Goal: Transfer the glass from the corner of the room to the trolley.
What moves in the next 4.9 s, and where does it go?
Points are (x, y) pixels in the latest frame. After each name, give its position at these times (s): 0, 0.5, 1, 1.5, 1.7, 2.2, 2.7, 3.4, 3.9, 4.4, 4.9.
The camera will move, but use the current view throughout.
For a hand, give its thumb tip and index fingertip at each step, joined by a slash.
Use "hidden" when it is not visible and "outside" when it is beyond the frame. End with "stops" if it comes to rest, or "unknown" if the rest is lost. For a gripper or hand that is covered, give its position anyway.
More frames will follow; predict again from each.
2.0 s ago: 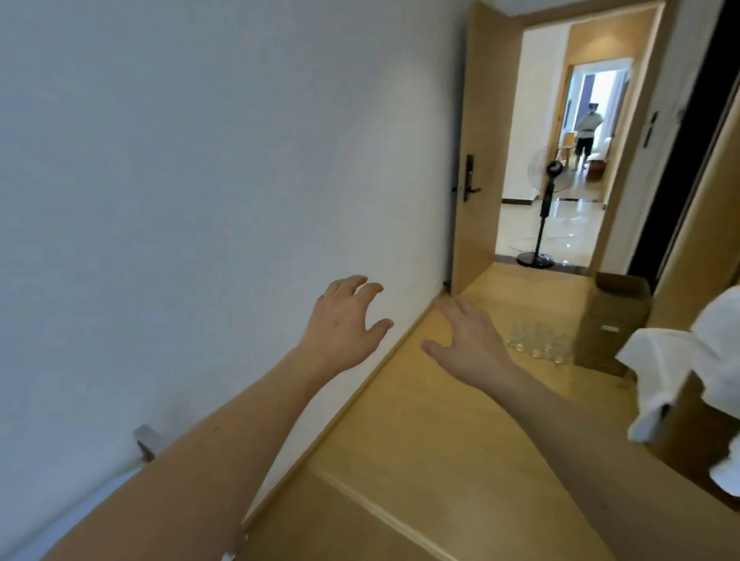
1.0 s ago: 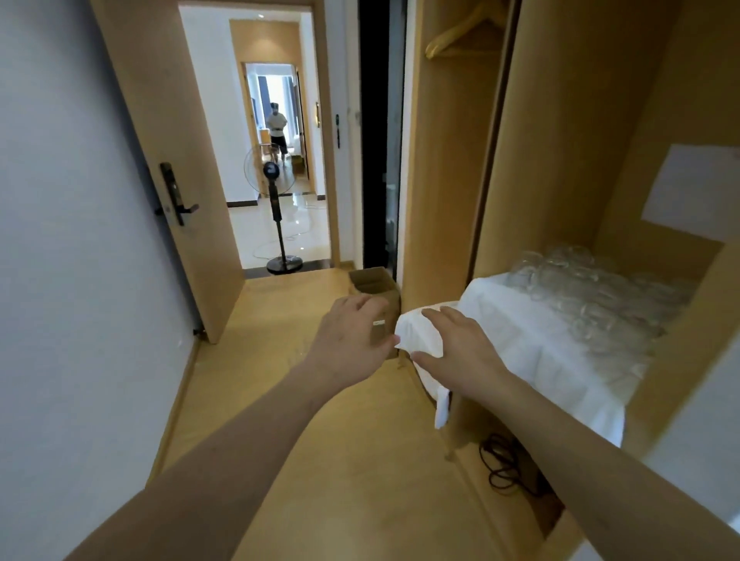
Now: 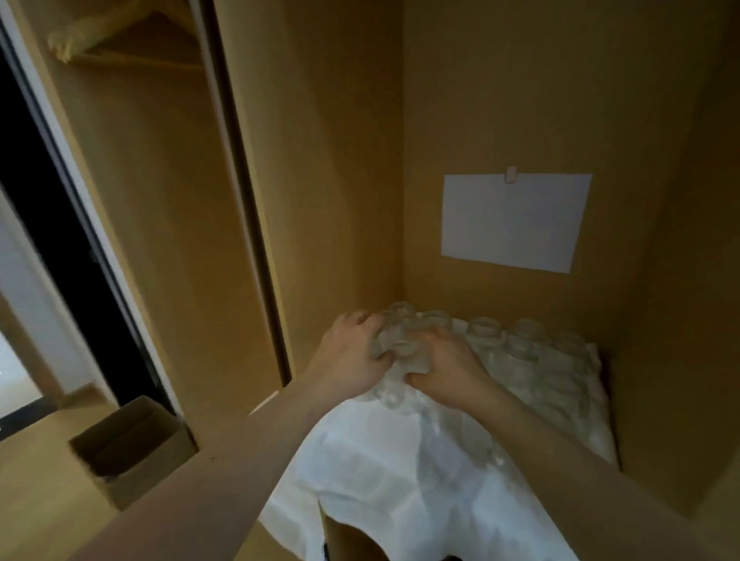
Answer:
dimpled glass mug: hidden hidden (558, 316) (557, 323) (548, 304) (461, 257) (457, 263) (496, 196) (543, 266) hidden hidden
glass mug with red sticker: hidden hidden hidden hidden hidden hidden (402, 309) (415, 215) (437, 235) hidden hidden
left hand: (395, 349)/(390, 319) (437, 304)/(437, 280) (492, 296)/(492, 280) (484, 299)/(482, 286) (467, 285)/(464, 273) (417, 294)/(408, 293) (421, 314)/(410, 310) (400, 206)/(412, 213) (416, 235)/(458, 230) unknown
right hand: (397, 376)/(401, 335) (464, 328)/(480, 307) (539, 306)/(560, 299) (535, 331)/(554, 319) (527, 308)/(540, 296) (453, 245)/(479, 238) (452, 253)/(476, 248) (519, 187)/(517, 190) (523, 275)/(559, 254) unknown

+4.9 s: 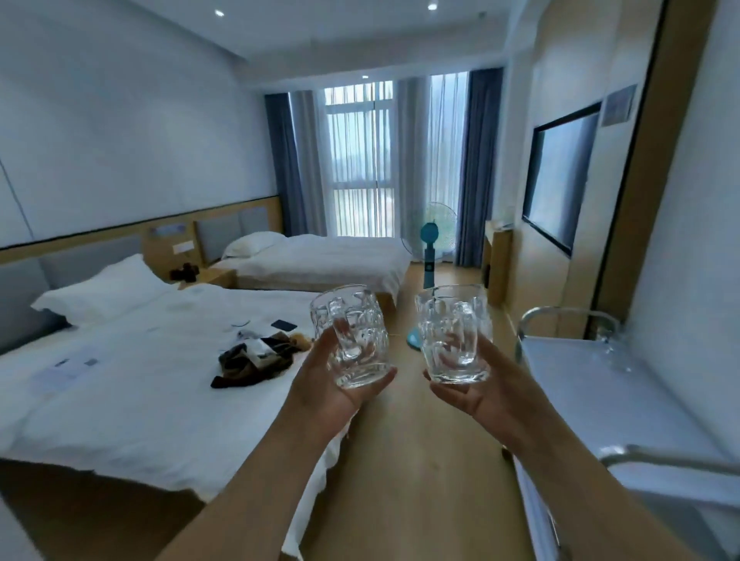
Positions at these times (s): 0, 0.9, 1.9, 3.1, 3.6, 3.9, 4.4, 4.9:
dimpled glass mug: (453, 333) (511, 319) (603, 340) (655, 353) (655, 348) (655, 352) (645, 338) (633, 322)
glass mug with red sticker: (351, 335) (456, 290) (567, 313) (645, 357) stops
left hand: (360, 325)/(363, 331) (463, 284)/(472, 292) (577, 319)/(571, 306) (630, 363)/(669, 361) (628, 360)/(662, 354) (633, 366)/(666, 353) (672, 368)/(708, 364) (678, 402)/outside
right hand: (469, 342)/(437, 330) (510, 305)/(508, 311) (614, 344)/(617, 346) (629, 381)/(671, 386) (632, 380)/(674, 378) (637, 384)/(681, 389) (672, 387)/(716, 398) (680, 408)/outside

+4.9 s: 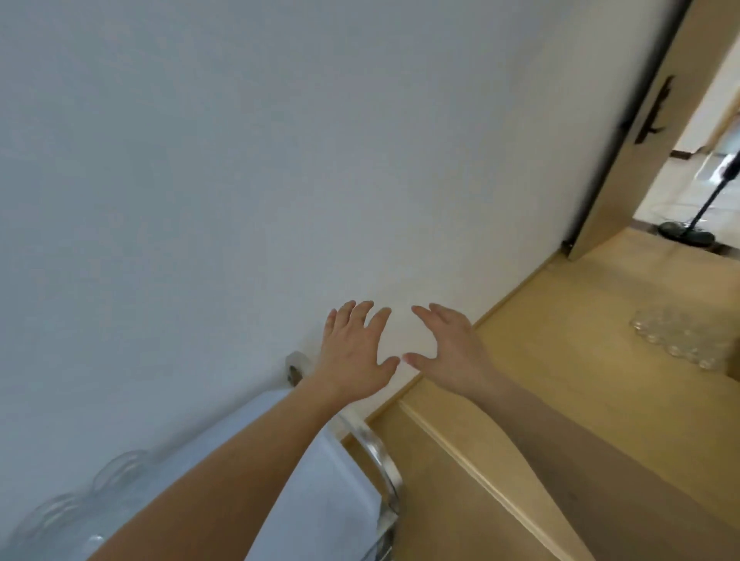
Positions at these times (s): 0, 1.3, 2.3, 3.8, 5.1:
left hand: (398, 354)/(385, 303) outside outside outside unknown
right hand: (403, 352)/(417, 303) outside outside outside unknown

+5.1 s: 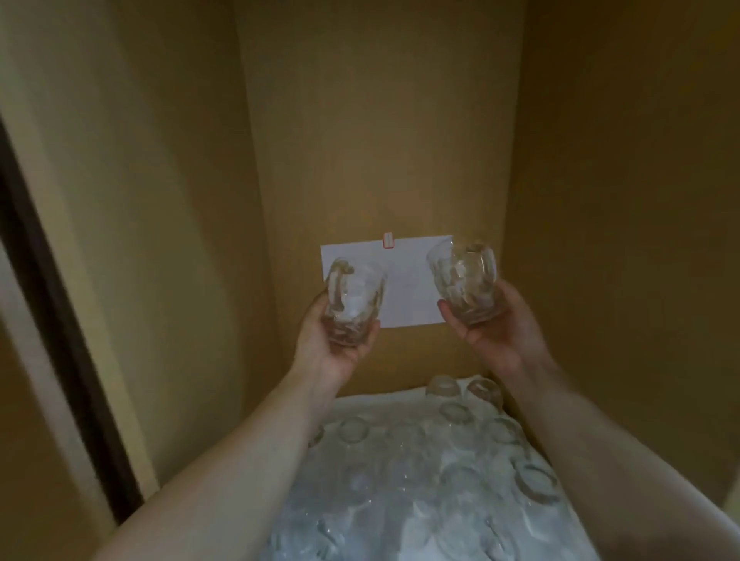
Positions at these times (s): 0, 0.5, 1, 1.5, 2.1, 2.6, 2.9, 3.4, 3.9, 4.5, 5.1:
dimpled glass mug: (465, 279) (583, 363) outside hidden hidden hidden hidden hidden hidden hidden hidden
dimpled glass mug: (353, 301) (430, 360) outside hidden hidden hidden hidden hidden hidden hidden hidden
left hand: (339, 292)/(352, 294) (408, 384)/(430, 380) outside unknown
right hand: (483, 278)/(466, 273) (608, 392)/(578, 379) unknown

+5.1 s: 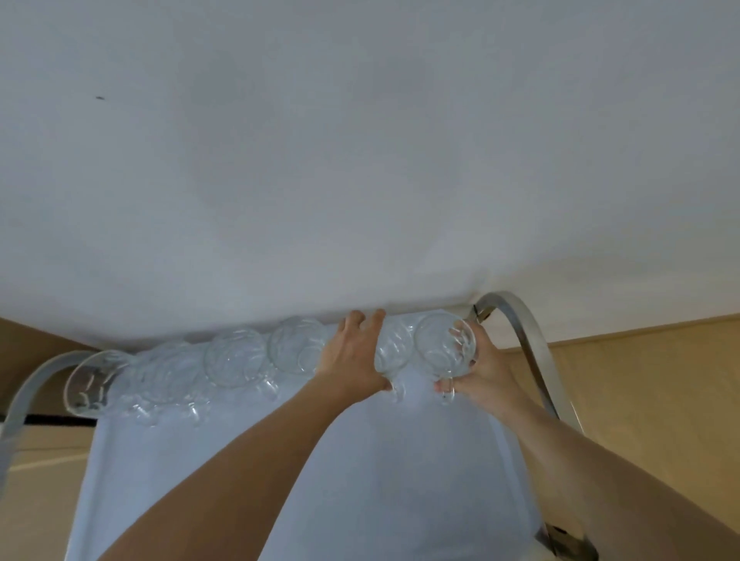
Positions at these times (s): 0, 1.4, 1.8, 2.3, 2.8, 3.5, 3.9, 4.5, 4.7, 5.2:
dimpled glass mug: (444, 346) (408, 317) stops
dimpled glass mug: (387, 348) (360, 330) stops
left hand: (396, 386)/(380, 305) outside unknown
right hand: (430, 392)/(449, 327) outside unknown

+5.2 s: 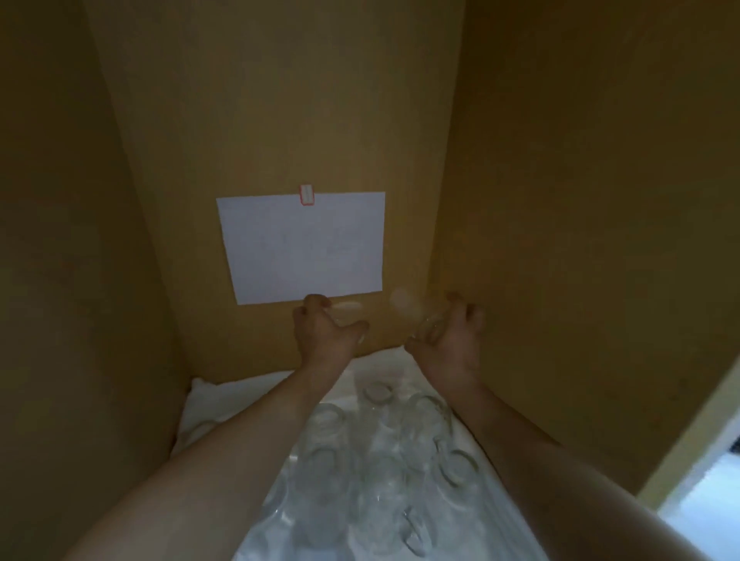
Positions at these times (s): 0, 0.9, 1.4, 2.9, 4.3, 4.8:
smooth glass tumbler: (341, 323) outside hidden hidden outside outside
smooth glass tumbler: (423, 316) outside hidden hidden outside outside

